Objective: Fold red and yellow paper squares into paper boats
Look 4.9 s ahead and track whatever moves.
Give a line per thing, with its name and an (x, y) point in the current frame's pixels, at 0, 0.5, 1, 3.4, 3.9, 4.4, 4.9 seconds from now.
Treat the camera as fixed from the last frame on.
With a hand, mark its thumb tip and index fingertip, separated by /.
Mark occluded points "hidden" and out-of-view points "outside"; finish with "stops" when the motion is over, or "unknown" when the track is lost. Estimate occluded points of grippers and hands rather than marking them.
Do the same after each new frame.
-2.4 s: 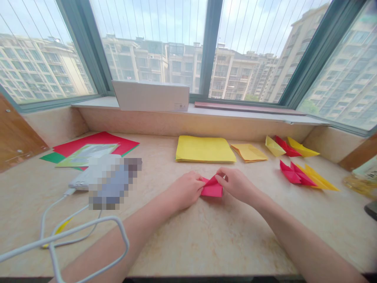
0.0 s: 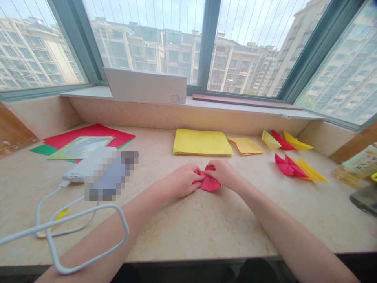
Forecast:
red folded paper: (209, 181) (209, 179) (209, 182) (202, 173) (202, 172) (202, 172) (203, 175)
right hand: (206, 171)/(210, 175) (214, 163)/(213, 170) (213, 172)/(205, 172) (207, 185)/(204, 190) (207, 186)/(204, 192) (204, 186)/(200, 192) (210, 173)/(202, 172)

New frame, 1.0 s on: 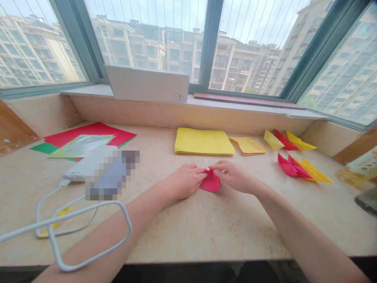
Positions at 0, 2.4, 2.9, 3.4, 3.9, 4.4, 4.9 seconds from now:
red folded paper: (210, 182) (203, 173) (204, 172) (203, 172) (204, 175) (202, 176) (196, 182)
left hand: (204, 181)/(207, 182) (201, 177)/(200, 182) (201, 181)/(200, 185) (198, 183)/(200, 187) (198, 184)/(199, 187) (199, 179)/(202, 183) (194, 171)/(202, 161)
right hand: (215, 172)/(206, 171) (209, 185)/(206, 190) (208, 186)/(206, 192) (206, 186)/(202, 192) (212, 173)/(204, 171) (205, 186)/(201, 188) (199, 190)/(200, 190)

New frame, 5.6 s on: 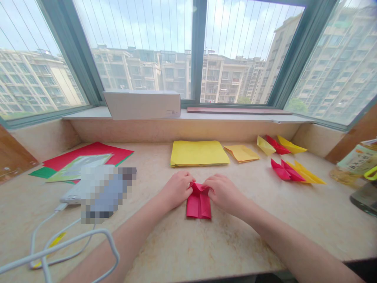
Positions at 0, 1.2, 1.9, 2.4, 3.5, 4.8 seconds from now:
red folded paper: (199, 201) (204, 184) (205, 184) (206, 182) (205, 185) (209, 184)
left hand: (191, 188)/(196, 188) (197, 171)/(196, 167) (195, 171)/(196, 165) (197, 175)/(197, 167) (194, 172)/(191, 165) (200, 177)/(200, 167)
right hand: (209, 190)/(202, 193) (208, 171)/(210, 163) (210, 171)/(209, 162) (209, 173)/(207, 164) (212, 173)/(211, 170) (212, 166)/(211, 161)

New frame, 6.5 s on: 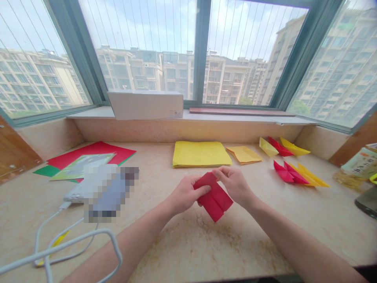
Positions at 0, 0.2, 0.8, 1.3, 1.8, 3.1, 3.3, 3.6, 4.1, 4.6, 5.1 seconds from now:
red folded paper: (213, 195) (210, 185) (202, 176) (207, 186) (210, 190) (208, 184) (207, 183) (206, 187) (206, 191) (211, 197) (212, 199)
left hand: (213, 189)/(212, 191) (209, 179)/(210, 176) (201, 171)/(201, 170) (209, 179)/(209, 179) (210, 185)/(214, 183) (206, 177)/(207, 185) (206, 175)/(207, 183) (208, 181)/(209, 188) (209, 185)/(211, 187) (210, 190)/(212, 197) (210, 193)/(213, 198)
right hand: (211, 170)/(210, 177) (220, 163)/(215, 159) (218, 175)/(209, 170) (213, 181)/(205, 177) (209, 178)/(210, 175) (219, 166)/(207, 170) (215, 169)/(205, 168) (210, 174)/(204, 167) (208, 177)/(203, 171) (208, 177)/(206, 180) (209, 177)/(207, 182)

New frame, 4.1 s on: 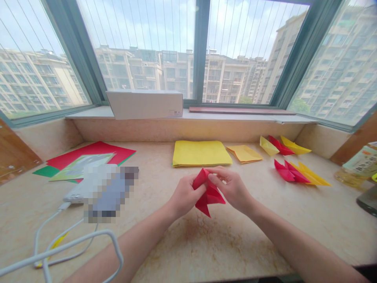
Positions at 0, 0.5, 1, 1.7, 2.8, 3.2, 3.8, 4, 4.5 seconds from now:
red folded paper: (207, 191) (211, 197) (212, 199) (205, 192) (201, 183) (201, 172) (198, 167) (198, 167) (198, 170)
left hand: (210, 184)/(212, 187) (210, 190)/(212, 197) (210, 193)/(214, 198) (208, 178)/(210, 187) (201, 172)/(203, 177) (207, 176)/(205, 170) (199, 167)/(201, 168) (201, 169)/(206, 171) (198, 168)/(205, 172)
right hand: (209, 176)/(203, 171) (208, 177)/(207, 180) (209, 176)/(208, 181) (209, 179)/(204, 170) (208, 185)/(207, 184) (216, 175)/(214, 173) (213, 183)/(207, 186) (212, 184)/(206, 186) (211, 186)/(204, 190)

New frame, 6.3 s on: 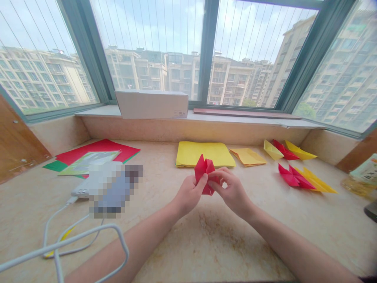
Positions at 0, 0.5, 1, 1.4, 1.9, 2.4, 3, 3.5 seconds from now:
red folded paper: (205, 173) (207, 176) (209, 173) (214, 172) (213, 180) (214, 185) (208, 179) (208, 179)
left hand: (210, 174)/(216, 182) (211, 176)/(214, 176) (204, 168)/(202, 168) (208, 171)/(208, 177) (214, 181)/(213, 179) (219, 190)/(218, 189) (212, 176)/(212, 187) (209, 175)/(200, 176)
right hand: (210, 181)/(207, 178) (209, 182)/(207, 172) (216, 175)/(218, 160) (225, 165)/(223, 159) (221, 168)/(219, 164) (215, 174)/(215, 168) (210, 178)/(209, 175) (215, 180)/(210, 178)

